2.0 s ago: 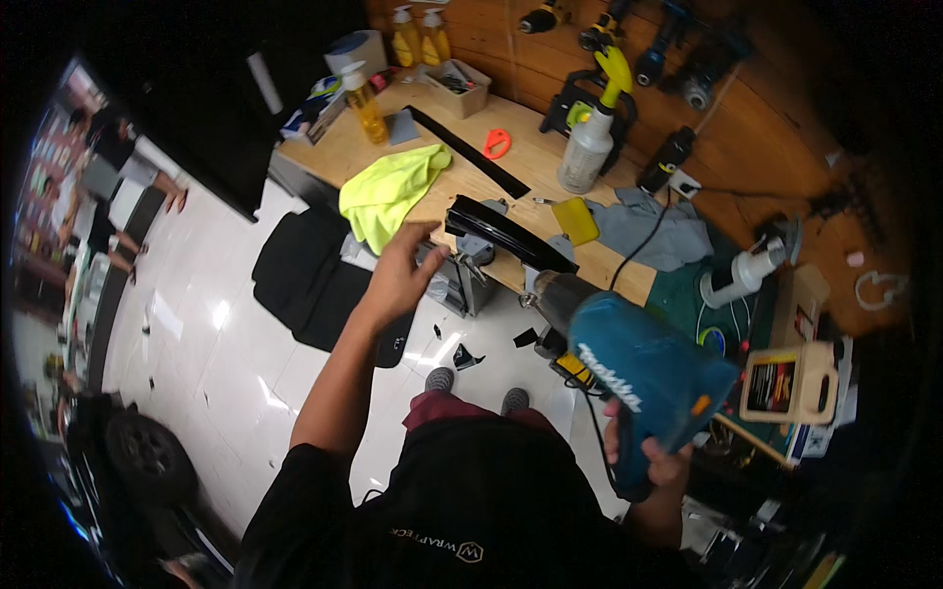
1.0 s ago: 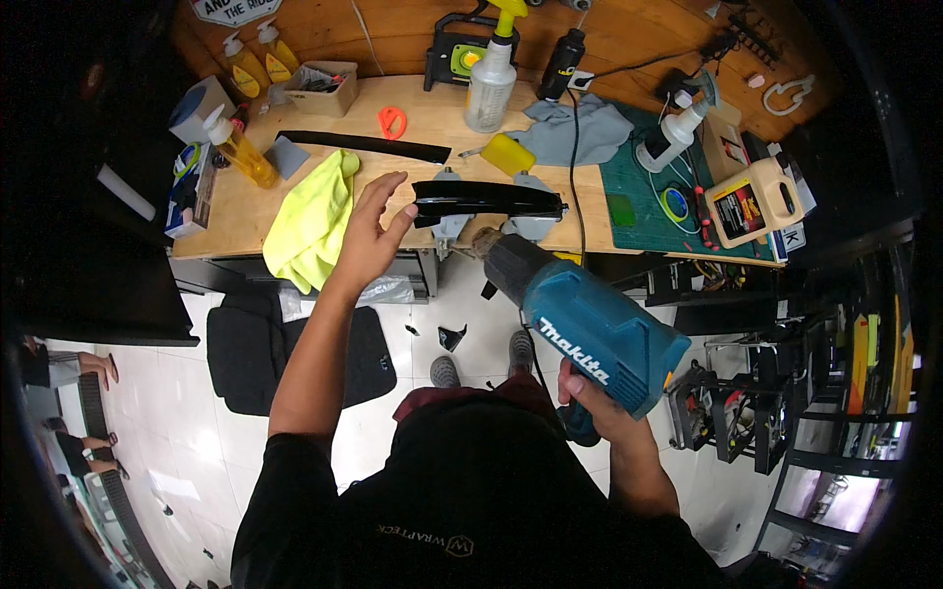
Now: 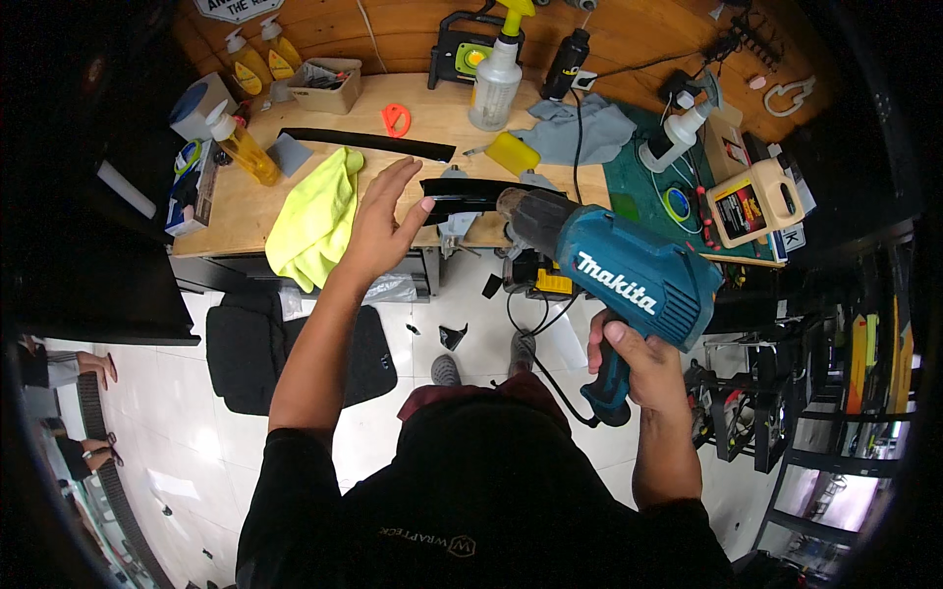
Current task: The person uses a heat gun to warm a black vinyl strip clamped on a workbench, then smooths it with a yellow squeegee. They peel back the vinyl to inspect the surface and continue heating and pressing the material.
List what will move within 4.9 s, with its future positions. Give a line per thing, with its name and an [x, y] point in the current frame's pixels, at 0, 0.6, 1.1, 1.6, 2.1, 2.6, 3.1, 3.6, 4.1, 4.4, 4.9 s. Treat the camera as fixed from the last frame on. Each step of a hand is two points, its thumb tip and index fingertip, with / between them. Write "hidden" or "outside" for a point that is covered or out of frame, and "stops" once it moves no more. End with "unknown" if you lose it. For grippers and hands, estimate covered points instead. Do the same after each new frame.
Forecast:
teal Makita heat gun: [625, 274] [636, 297] [651, 305] [645, 248] [583, 127] [613, 136] [627, 138] [655, 163] [658, 192] [659, 183] [627, 148]
left hand: [430, 205]/[418, 165] [447, 212]/[431, 165] [448, 212]/[431, 168] [444, 195]/[437, 178] [373, 176]/[368, 179] [395, 212]/[377, 208] [429, 221]/[396, 212] [474, 211]/[437, 189] [523, 219]/[496, 184] [527, 228]/[504, 195] [514, 258]/[500, 228]
right hand: [607, 327]/[601, 306] [619, 341]/[612, 347] [630, 346]/[620, 352] [653, 295]/[635, 273] [615, 144]/[595, 159] [647, 141]/[630, 158] [664, 144]/[640, 157] [689, 178]/[660, 177] [690, 206]/[657, 196] [689, 206]/[666, 199] [659, 162]/[634, 167]

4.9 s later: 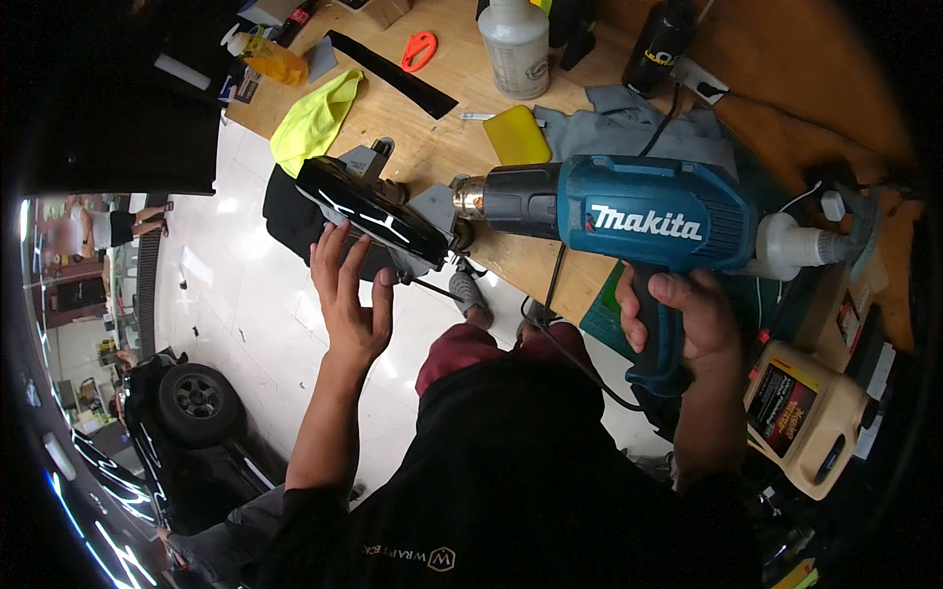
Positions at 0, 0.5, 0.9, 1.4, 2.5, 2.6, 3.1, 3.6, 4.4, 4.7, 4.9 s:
teal Makita heat gun: [634, 218] [632, 290] [514, 418] [488, 445] [654, 200] [659, 193] [642, 206] stops
yellow squeegee: [517, 137] [517, 137] [517, 137] [517, 137] [517, 137] [517, 137] [516, 134] [612, 230] [451, 314] [436, 307] [431, 300]
left hand: [381, 272]/[367, 237] [381, 204]/[387, 189] [366, 193]/[371, 171] [386, 234]/[395, 199] [430, 262]/[426, 213] [434, 262]/[429, 213] [420, 263]/[435, 225] [412, 206]/[438, 165] [417, 256]/[443, 232] [423, 257]/[449, 232] [418, 250]/[449, 229]
right hand: [655, 281]/[628, 254] [636, 356]/[623, 303] [499, 452]/[519, 410] [470, 450]/[489, 425] [651, 257]/[680, 217] [649, 255]/[679, 217] [535, 147]/[564, 129] [609, 254]/[633, 244] [455, 310]/[482, 301] [434, 303]/[471, 297] [430, 297]/[466, 290]

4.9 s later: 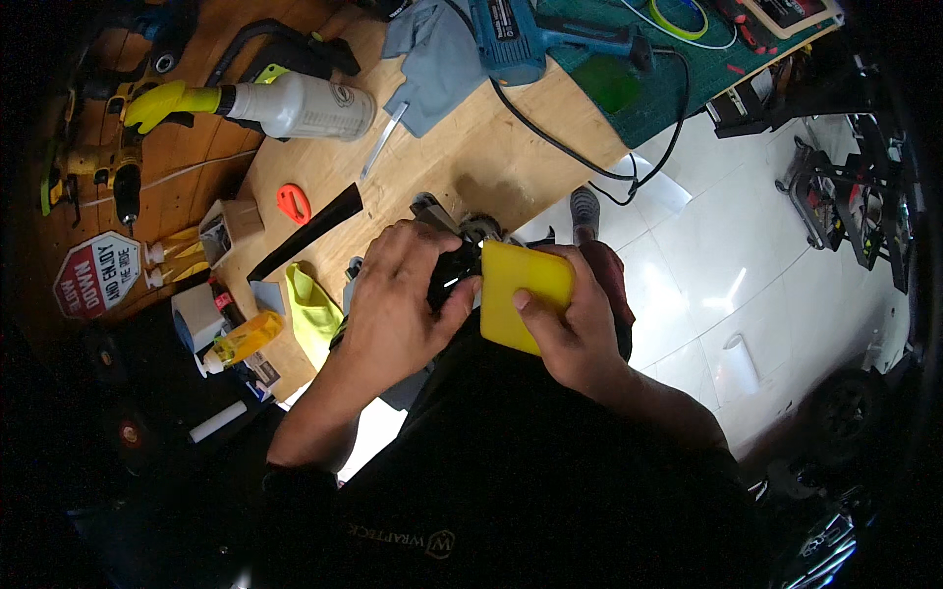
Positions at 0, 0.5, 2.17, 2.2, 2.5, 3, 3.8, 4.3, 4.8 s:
yellow squeegee: [525, 297] [521, 297] [521, 266] [524, 264] [530, 259] [532, 249] [521, 258] [530, 245] [537, 216]
left hand: [465, 285]/[454, 242] [468, 289]/[452, 245] [468, 295]/[450, 251] [468, 296]/[449, 251] [470, 293]/[449, 251] [477, 271]/[452, 244] [472, 295]/[445, 259] [471, 296]/[445, 259] [481, 278]/[454, 249]
right hand: [519, 297]/[533, 255] [515, 294]/[529, 253] [525, 269]/[524, 219] [527, 267]/[525, 218] [532, 260]/[532, 213] [534, 252]/[522, 207] [515, 262]/[506, 219] [524, 243]/[516, 205] [536, 218]/[525, 183]

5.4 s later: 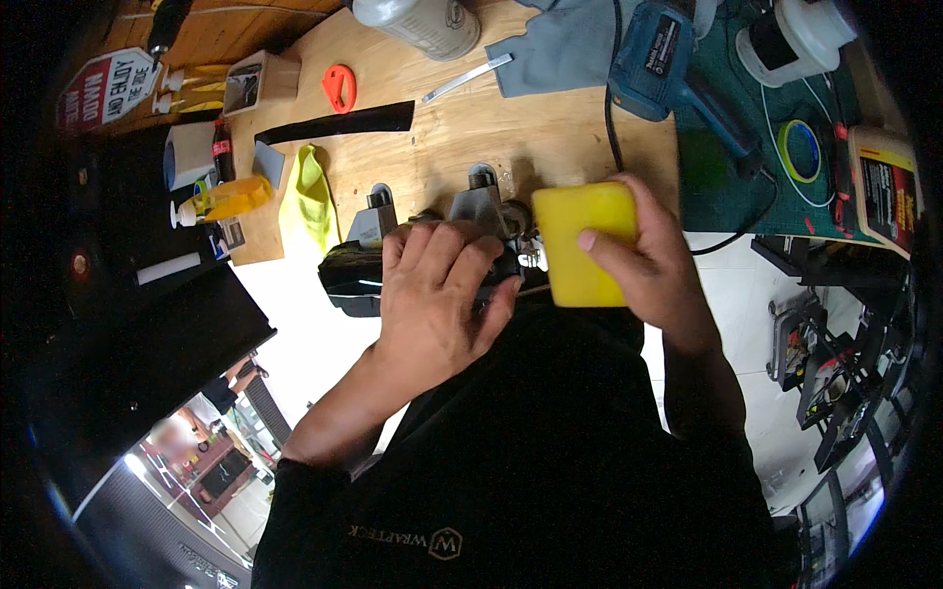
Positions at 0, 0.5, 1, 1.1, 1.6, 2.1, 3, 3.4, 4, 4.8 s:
glossy black car door handle: [371, 271] [371, 271] [371, 271] [371, 271] [426, 273] [388, 281] [410, 272] [377, 290] [396, 278] [398, 285]
yellow squeegee: [586, 244] [609, 165] [523, 135] stops
left hand: [501, 286]/[493, 250] [510, 291]/[491, 239] [366, 294]/[343, 246] [371, 293]/[353, 244] [430, 274]/[428, 227] [355, 269]/[356, 235] [409, 267]/[403, 228] [370, 280]/[367, 241] [398, 277]/[399, 234] [399, 279]/[402, 233]
right hand: [582, 232]/[588, 193] [616, 143]/[627, 115] [567, 115]/[576, 79] [606, 143]/[619, 132] [567, 292]/[566, 278] [560, 292]/[572, 253] [478, 253]/[472, 238] [476, 252]/[482, 244] [477, 262]/[479, 248] [412, 333]/[409, 283]

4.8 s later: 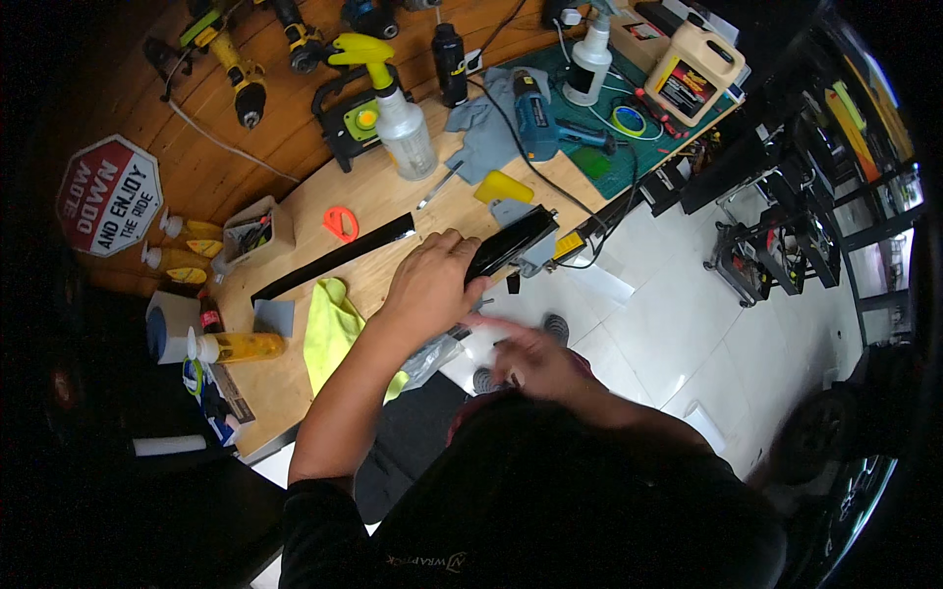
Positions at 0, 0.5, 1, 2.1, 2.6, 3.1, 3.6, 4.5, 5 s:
teal Makita heat gun: [538, 121] [538, 121] [538, 121] [538, 121] [538, 121] [538, 121] [536, 119] [533, 117] [667, 97]
glossy black car door handle: [498, 249] [500, 243] [330, 264] [398, 484] [386, 435] [476, 454] [450, 540] [471, 440] [396, 469]
left hand: [482, 280]/[473, 243] [477, 279]/[468, 242] [330, 288]/[330, 265] [418, 496]/[403, 499] [401, 450]/[391, 445] [499, 465]/[483, 471] [470, 541]/[463, 531] [471, 465]/[458, 435] [431, 470]/[385, 472]
right hand: [496, 358]/[475, 318] [452, 399]/[427, 366] [564, 350]/[557, 333] [498, 342]/[477, 338] [583, 176]/[573, 163] [509, 257]/[498, 261] [456, 193]/[443, 194] [565, 134]/[551, 113] [693, 156]/[649, 139]

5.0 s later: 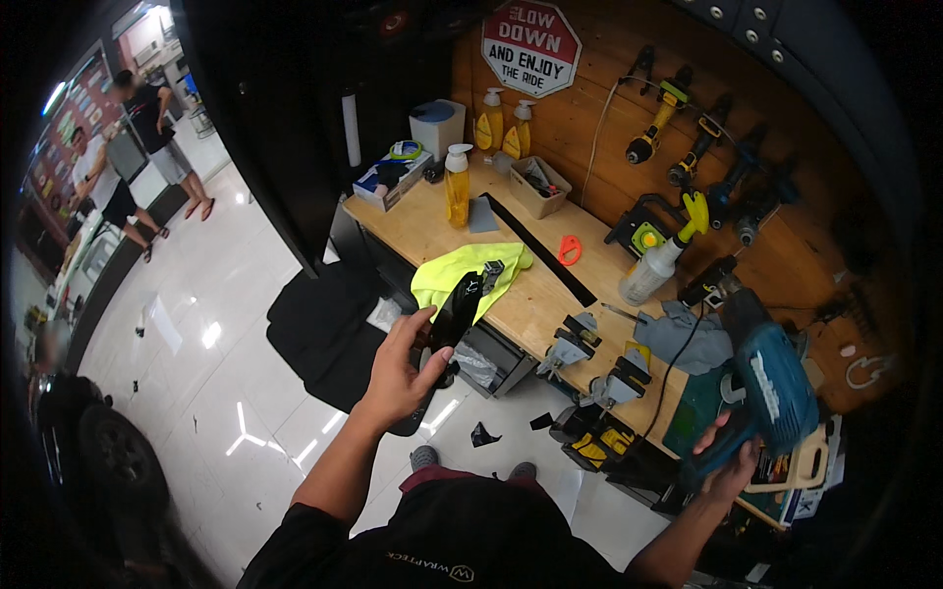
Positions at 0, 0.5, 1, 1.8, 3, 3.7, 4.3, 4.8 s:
teal Makita heat gun: [766, 383] [665, 454] [615, 481] [632, 459] [647, 467] [644, 452] [633, 457] [616, 463]
glossy black car door handle: [454, 321] [440, 321] [483, 370] [461, 349] [421, 338] [447, 411] [462, 410] [461, 391]
left hand: [449, 353]/[439, 316] [425, 343]/[431, 307] [467, 377]/[486, 355] [449, 380]/[447, 337] [396, 348]/[415, 329] [426, 415]/[458, 403] [440, 417]/[466, 402] [450, 405]/[462, 380]
right hand: [741, 437]/[734, 411] [656, 514]/[605, 491] [596, 529]/[587, 502] [615, 522]/[600, 480] [648, 528]/[626, 486] [653, 512]/[621, 472] [636, 514]/[613, 476] [609, 520]/[597, 482]

